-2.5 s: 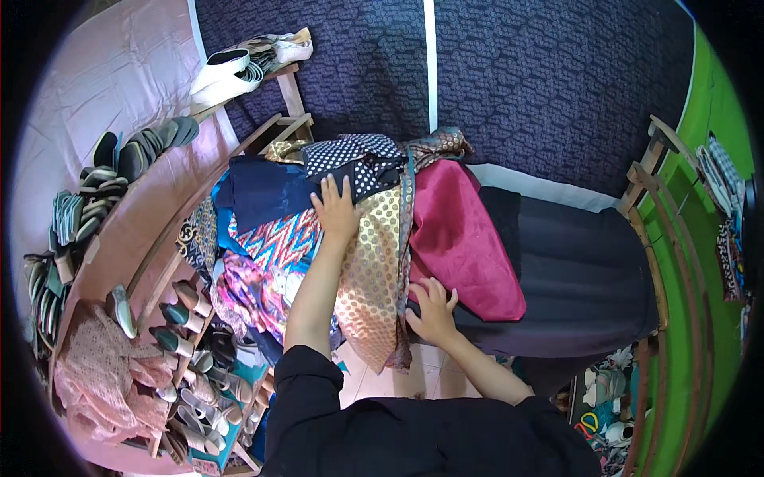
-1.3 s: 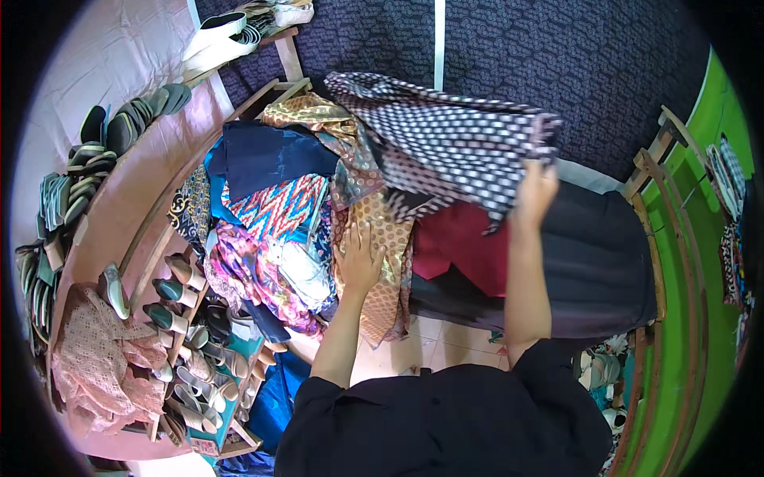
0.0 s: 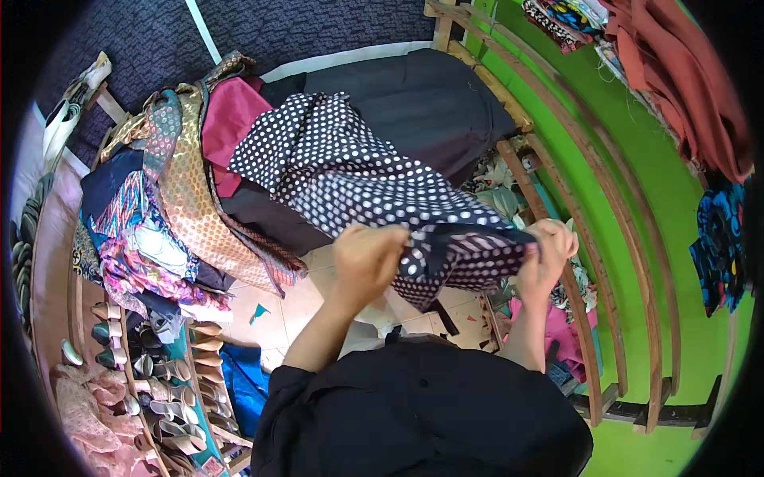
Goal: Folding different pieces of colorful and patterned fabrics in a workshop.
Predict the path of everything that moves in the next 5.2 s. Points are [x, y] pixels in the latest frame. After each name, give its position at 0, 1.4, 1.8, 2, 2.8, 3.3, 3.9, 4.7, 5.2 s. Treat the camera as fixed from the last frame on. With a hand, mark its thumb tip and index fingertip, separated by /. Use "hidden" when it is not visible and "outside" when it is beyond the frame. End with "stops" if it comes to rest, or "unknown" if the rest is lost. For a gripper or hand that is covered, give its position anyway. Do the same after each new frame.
black and white polka dot fabric: [364, 191] [349, 281] [403, 244] [399, 237] [354, 235] [354, 249] [343, 284] [378, 290] [378, 301]
left hand: [391, 238]/[395, 233] [342, 290]/[320, 288] [308, 311]/[298, 300] [251, 276]/[248, 261] [164, 266]/[148, 246] [147, 288]/[137, 267] [181, 318]/[181, 303] [343, 266]/[348, 252] [333, 256]/[330, 251]
right hand: [527, 239]/[529, 231] [354, 207]/[359, 209] [559, 89]/[544, 96] [560, 97]/[554, 101] [543, 122]/[543, 101] [540, 147]/[538, 126] [486, 157]/[484, 137] [430, 265]/[394, 256] [401, 237]/[394, 236]

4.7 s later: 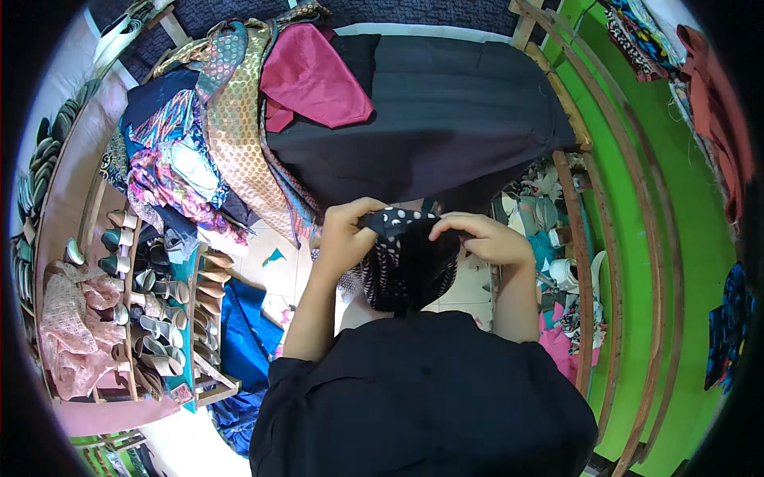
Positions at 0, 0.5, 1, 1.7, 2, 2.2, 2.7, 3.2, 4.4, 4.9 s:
black and white polka dot fabric: [403, 256] [401, 267] [385, 275] [396, 281] [394, 278] [400, 277] [389, 247] [355, 213] [365, 231] [372, 212]
left hand: [375, 222]/[385, 210] [369, 209]/[366, 203] [363, 203]/[362, 202] [395, 256]/[389, 238] [366, 239]/[374, 226] [373, 243]/[383, 231] [395, 182]/[394, 176] [257, 131]/[256, 129] [221, 171]/[221, 171] [213, 148]/[216, 156]
right hand: [463, 245]/[430, 226] [442, 209]/[435, 206] [395, 250]/[397, 235] [404, 232]/[403, 225] [417, 239]/[415, 216] [421, 214]/[421, 196] [424, 210]/[430, 195] [449, 213]/[450, 211] [503, 243]/[501, 235] [532, 185]/[545, 183]

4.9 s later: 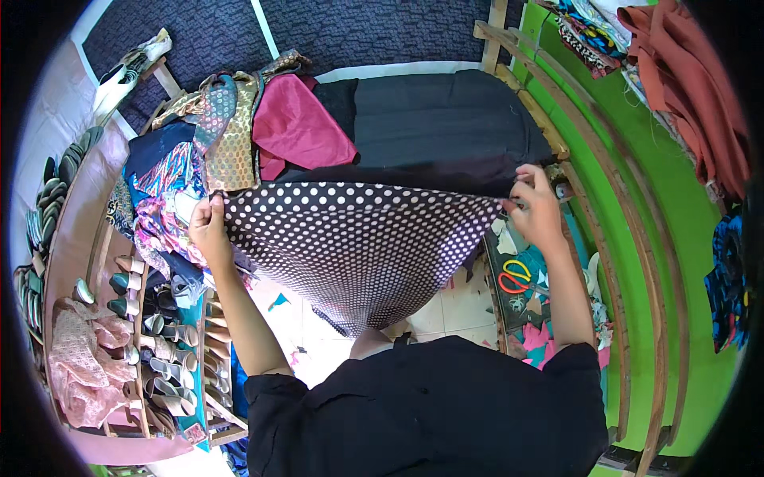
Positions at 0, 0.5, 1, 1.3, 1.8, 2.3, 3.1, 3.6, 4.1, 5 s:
black and white polka dot fabric: [361, 244] [385, 214] [396, 136] [401, 96] [387, 76] [391, 133] [386, 135] [390, 154] [390, 155] [408, 146]
left hand: [217, 196]/[220, 203] [274, 176]/[273, 144] [267, 28]/[287, 40] [300, 33]/[270, 5] [326, 48]/[302, 27] [340, 97]/[333, 83] [313, 191]/[280, 197] [312, 202]/[316, 203] [316, 193]/[330, 204] [368, 187]/[361, 184]
right hand: [506, 201]/[517, 197] [528, 118]/[529, 109] [552, 28]/[545, 21] [549, 15]/[553, 8] [480, 9]/[486, 3] [444, 107]/[450, 97] [480, 169]/[498, 166] [493, 166]/[488, 172] [480, 170]/[477, 171] [501, 160]/[495, 165]

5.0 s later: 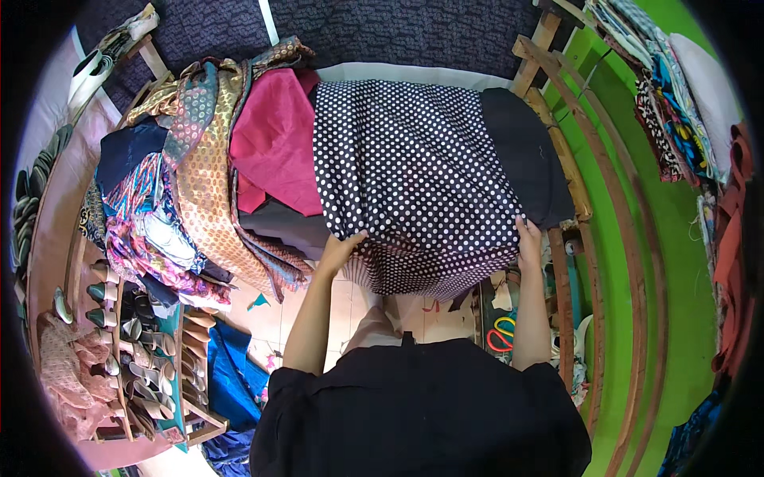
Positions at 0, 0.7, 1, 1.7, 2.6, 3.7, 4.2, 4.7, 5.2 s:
black and white polka dot fabric: [415, 185] [412, 186] [405, 186] [419, 249] [333, 398] [381, 334] [383, 344] [428, 207] [416, 123]
left hand: [362, 232]/[354, 222] [338, 234]/[345, 225] [327, 228]/[338, 230] [274, 282]/[269, 260] [208, 412]/[201, 386] [264, 286]/[274, 279] [239, 255]/[250, 246] [236, 55]/[249, 51] [306, 54]/[323, 42]
right hand: [519, 216]/[510, 219] [517, 224]/[507, 223] [507, 237]/[498, 235] [580, 255]/[564, 255] [488, 428]/[504, 406] [523, 315]/[518, 297] [572, 292]/[581, 277] [658, 133]/[666, 121] [537, 58]/[553, 50]

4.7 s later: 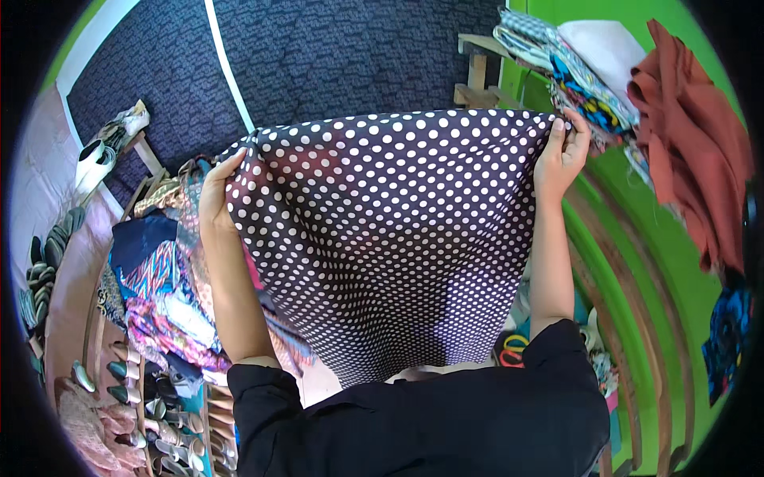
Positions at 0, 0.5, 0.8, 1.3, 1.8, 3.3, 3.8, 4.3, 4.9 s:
black and white polka dot fabric: [394, 238] [384, 187] [393, 223] [384, 220] [377, 215] [398, 227] [395, 228] [384, 237] [384, 227]
left hand: [241, 154]/[251, 151] [286, 147]/[297, 134] [324, 183]/[328, 181] [316, 183]/[317, 183] [308, 157]/[310, 159] [377, 285]/[373, 289] [344, 282]/[337, 281] [281, 292]/[288, 286] [316, 216]/[309, 230]
right hand: [559, 120]/[563, 107] [468, 102]/[480, 90] [444, 158]/[461, 153] [447, 164]/[448, 170] [444, 142]/[443, 146] [489, 247]/[487, 247] [489, 247]/[486, 247] [486, 256]/[481, 256] [485, 249]/[483, 251]

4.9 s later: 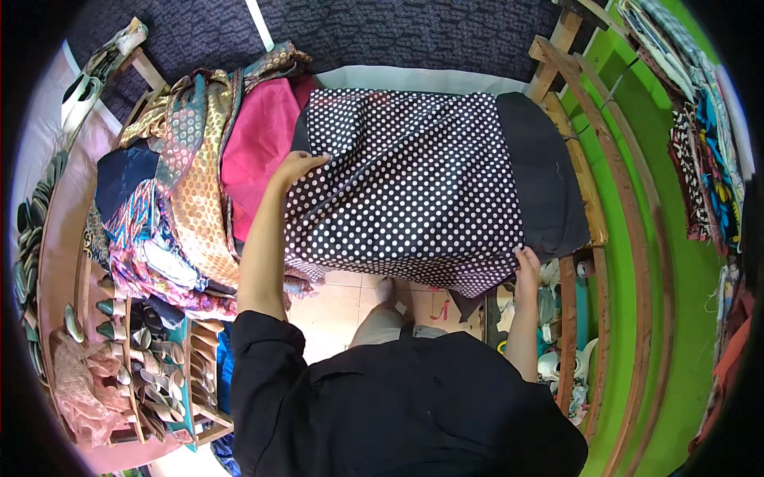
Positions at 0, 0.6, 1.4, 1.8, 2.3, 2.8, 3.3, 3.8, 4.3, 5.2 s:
black and white polka dot fabric: [408, 188] [403, 190] [397, 196] [388, 203] [394, 180] [403, 172] [397, 167] stops
left hand: [326, 157]/[315, 171] [291, 228]/[271, 229] [286, 256]/[285, 262] [264, 258]/[262, 262] [289, 137]/[286, 134] [318, 100]/[311, 101] [321, 93]/[317, 90] [338, 89]/[313, 88] [327, 103]/[316, 101] [328, 102]/[309, 111]
right hand: [518, 249]/[515, 250] [489, 277]/[492, 263] [499, 270]/[498, 261] [495, 279]/[497, 269] [511, 217]/[519, 206] [501, 200]/[510, 190] [483, 103]/[493, 106] [492, 109]/[497, 122] [494, 108]/[496, 116] [495, 103]/[494, 110]

